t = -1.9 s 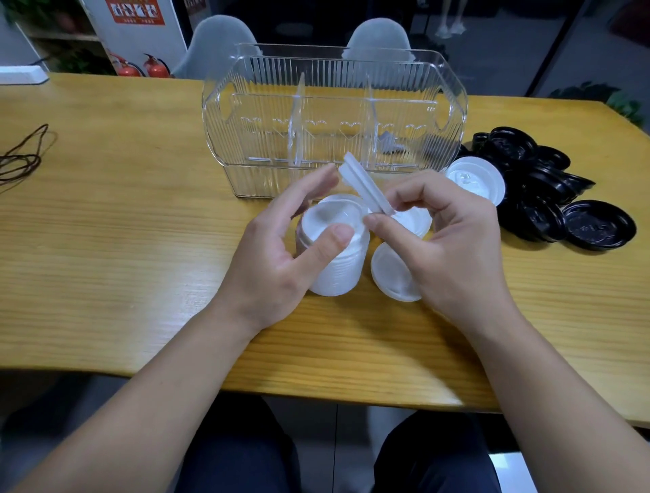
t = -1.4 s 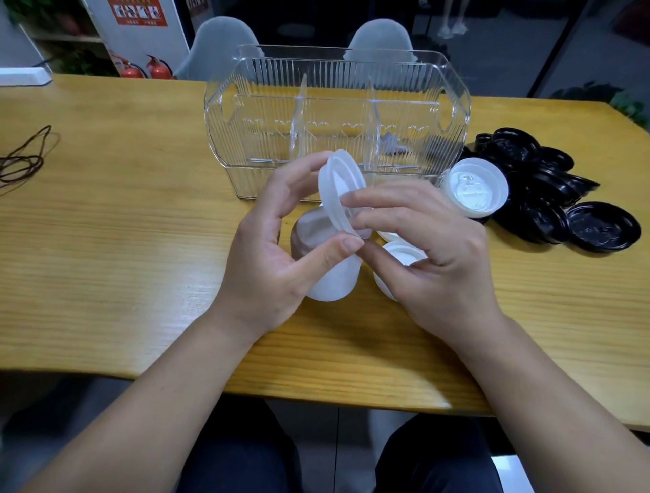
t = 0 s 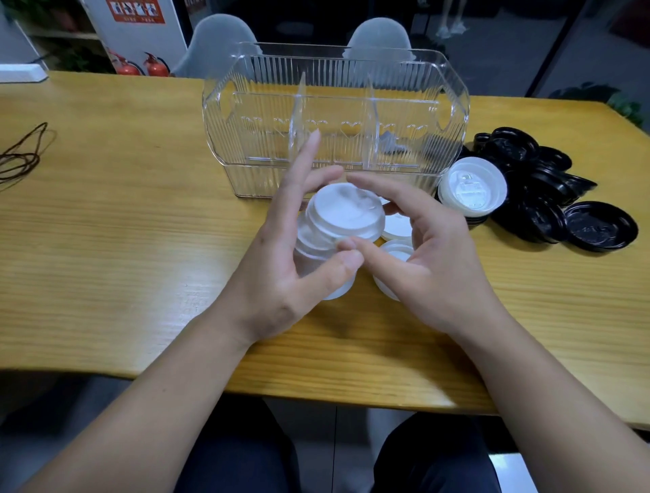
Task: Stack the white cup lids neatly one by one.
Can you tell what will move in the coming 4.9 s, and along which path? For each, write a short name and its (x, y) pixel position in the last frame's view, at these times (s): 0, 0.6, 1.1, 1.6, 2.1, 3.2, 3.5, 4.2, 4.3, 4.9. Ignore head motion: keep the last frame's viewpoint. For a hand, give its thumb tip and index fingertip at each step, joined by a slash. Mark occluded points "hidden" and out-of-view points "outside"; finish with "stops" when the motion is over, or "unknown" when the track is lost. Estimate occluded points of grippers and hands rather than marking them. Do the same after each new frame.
white cup lid: (345, 212) (343, 230) (341, 232) (343, 230) (339, 226) (338, 226) (338, 226) (338, 226) (338, 226) hidden
white cup lid: (396, 266) (396, 266) (396, 266) (396, 266) (396, 266) (386, 167) (373, 171) (366, 203) (372, 206) (343, 232)
stack of white cup lids: (326, 260) (338, 263) (337, 267) (339, 264) (338, 261) (336, 264) stops
left hand: (351, 250)/(308, 148) (362, 278)/(305, 149) (350, 279)/(313, 149) (358, 280)/(331, 169) (366, 256)/(348, 192) (350, 245)/(337, 174) (338, 237)/(329, 168) (331, 231)/(322, 171) (339, 234)/(328, 175) (328, 217)/(312, 164)
right hand: (350, 239)/(361, 182) (340, 259)/(342, 213) (352, 250)/(353, 189) (343, 254)/(361, 197) (380, 211)/(376, 203) (425, 177)/(411, 199) (397, 193)/(390, 188) (347, 239)/(375, 172) (349, 238)/(382, 178) (323, 274)/(336, 198)

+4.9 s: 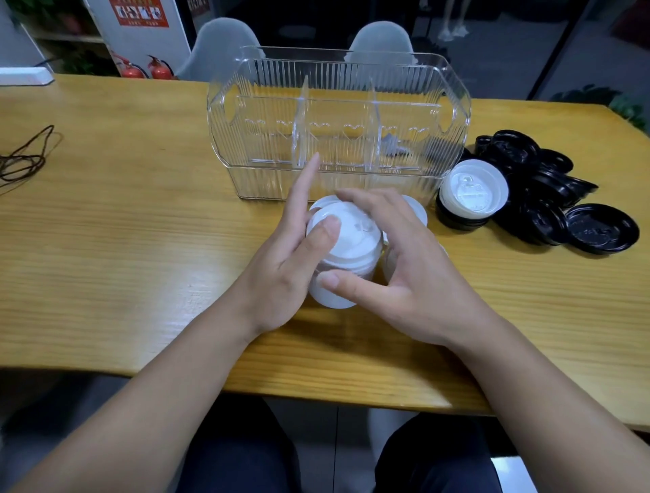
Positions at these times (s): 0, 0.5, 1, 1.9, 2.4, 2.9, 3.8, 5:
white cup lid: (390, 264) (390, 264) (390, 264) (390, 264) (390, 264) (390, 264) (434, 273) (390, 204)
left hand: (330, 219)/(315, 166) (337, 231)/(321, 167) (326, 206)/(314, 153) (363, 290)/(330, 171) (362, 288)/(346, 189) (367, 271)/(355, 203) (367, 274)/(356, 207) (371, 259)/(339, 174)
right hand: (325, 275)/(338, 200) (344, 244)/(347, 202) (335, 270)/(347, 209) (337, 257)/(359, 208) (348, 256)/(356, 205) (409, 286)/(414, 261) (423, 282)/(437, 279) (416, 175)/(420, 162)

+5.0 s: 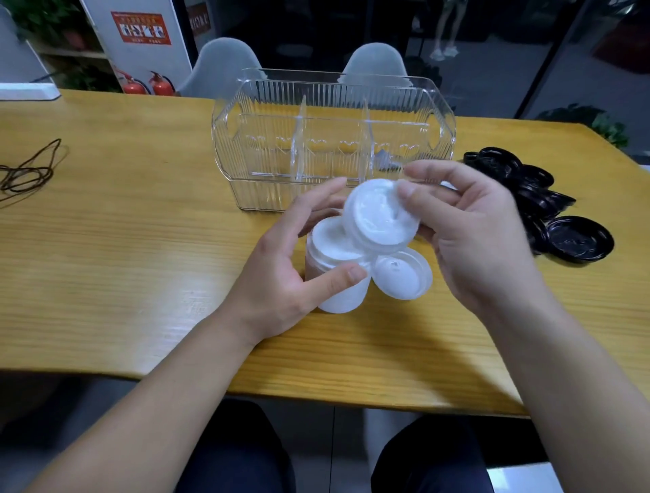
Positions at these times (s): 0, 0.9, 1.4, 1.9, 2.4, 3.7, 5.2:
white cup lid: (381, 215) (340, 231) (339, 235) (339, 234) (339, 234) hidden hidden
white cup lid: (402, 273) (402, 273) (402, 273) (402, 273) (401, 274) (348, 211) (340, 231)
left hand: (364, 266)/(335, 188) (368, 285)/(337, 204) (363, 283)/(330, 189) (369, 291)/(339, 202) (360, 268)/(345, 215) (329, 225)/(333, 179) (358, 288)/(314, 173)
right hand: (405, 190)/(409, 177) (359, 246)/(354, 216) (351, 257)/(352, 217) (378, 243)/(376, 219) (383, 303)/(395, 288) (339, 248)/(361, 177) (341, 254)/(364, 212)

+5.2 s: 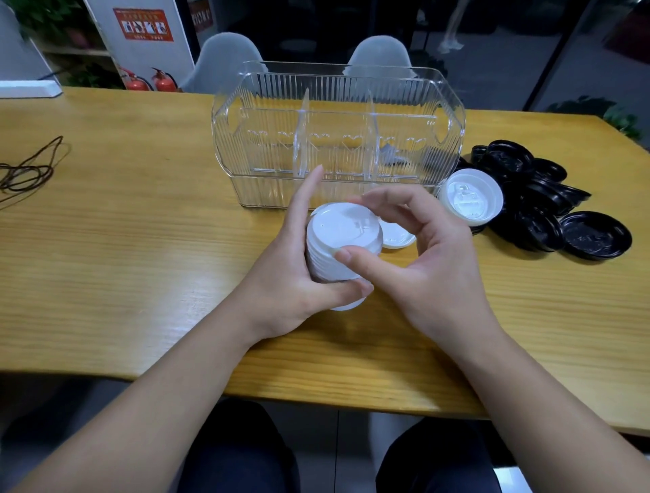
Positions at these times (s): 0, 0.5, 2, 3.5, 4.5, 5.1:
white cup lid: hidden hidden (383, 186) (346, 214) (346, 221) (343, 216)
left hand: (364, 287)/(317, 168) (368, 286)/(339, 212) (347, 241)/(343, 203) (370, 267)/(320, 176) (372, 273)/(334, 185) (363, 246)/(339, 191)
right hand: (346, 253)/(370, 208) (345, 251)/(363, 197) (409, 188)/(403, 195) (351, 246)/(359, 200) (349, 254)/(363, 197) (398, 247)/(401, 248)

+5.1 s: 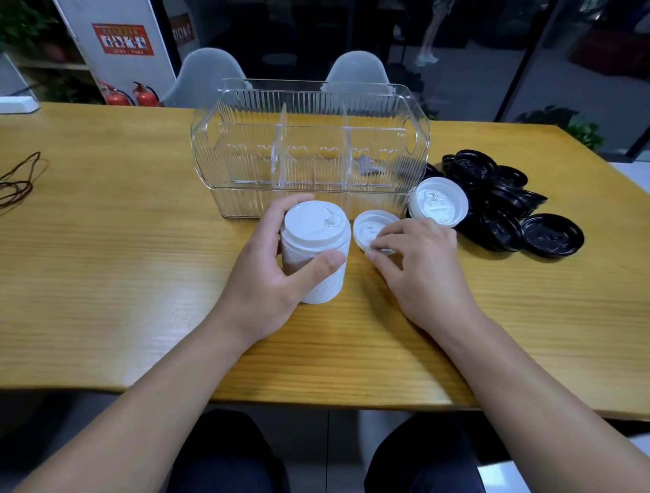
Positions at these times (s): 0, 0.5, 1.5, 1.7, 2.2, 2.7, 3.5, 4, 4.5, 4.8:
white cup lid: (376, 231) (379, 238) (374, 181) (355, 189) (332, 209) (324, 222) (334, 224) (322, 211) stops
white cup lid: hidden hidden (370, 244) (370, 244) (370, 244) (370, 244) (370, 244) (370, 244) (368, 243) (363, 233)
stack of white cup lids: (316, 259) (316, 259) (316, 261) (316, 261) (316, 261) (322, 259) (331, 261) (322, 248) stops
left hand: (336, 252)/(313, 201) (337, 252)/(314, 202) (332, 255)/(318, 191) (313, 243)/(313, 190) (315, 245)/(305, 184) (342, 279)/(285, 171) (348, 291)/(300, 180) (341, 275)/(307, 188) (337, 269)/(301, 188) (343, 274)/(304, 188)
right hand: (373, 252)/(376, 252) (372, 255)/(385, 257) (406, 203)/(400, 213) (369, 218)/(371, 211) (328, 251)/(353, 191) (307, 260)/(325, 198) (328, 245)/(344, 203) (380, 232)/(371, 216) (360, 262)/(360, 236) (373, 239)/(369, 217)

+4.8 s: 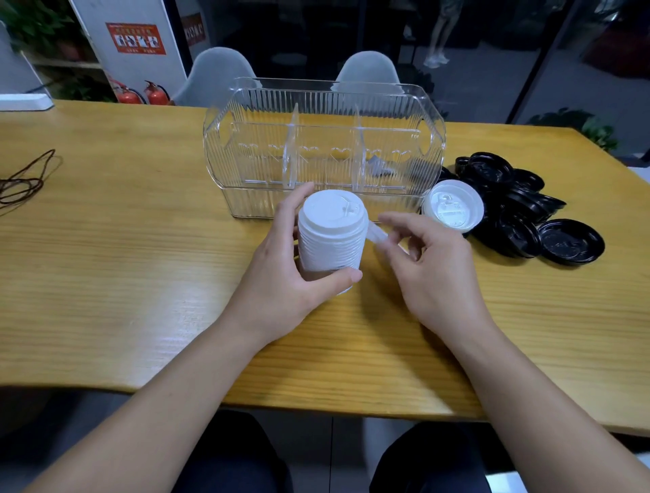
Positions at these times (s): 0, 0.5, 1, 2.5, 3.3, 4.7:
white cup lid: (333, 213) (338, 232) (338, 232) hidden hidden hidden
white cup lid: (380, 237) (408, 181) (363, 207) (351, 231) (347, 223) (347, 223)
white cup lid: (453, 206) (453, 206) (453, 206) (453, 206) (451, 203) (425, 189)
stack of white cup lids: (332, 250) (339, 265) (341, 270) (346, 270) (346, 262) (344, 262)
short pile of white and black lids: hidden hidden hidden hidden (438, 225) (403, 231)
left hand: (355, 277)/(317, 189) (362, 269)/(327, 188) (356, 269)/(332, 195) (365, 289)/(331, 195) (367, 279)/(340, 200) (368, 279)/(335, 192)
right hand: (386, 243)/(382, 220) (432, 198)/(435, 166) (395, 222)/(389, 192) (362, 247)/(364, 209) (415, 223)/(436, 207) (418, 218)/(432, 220)

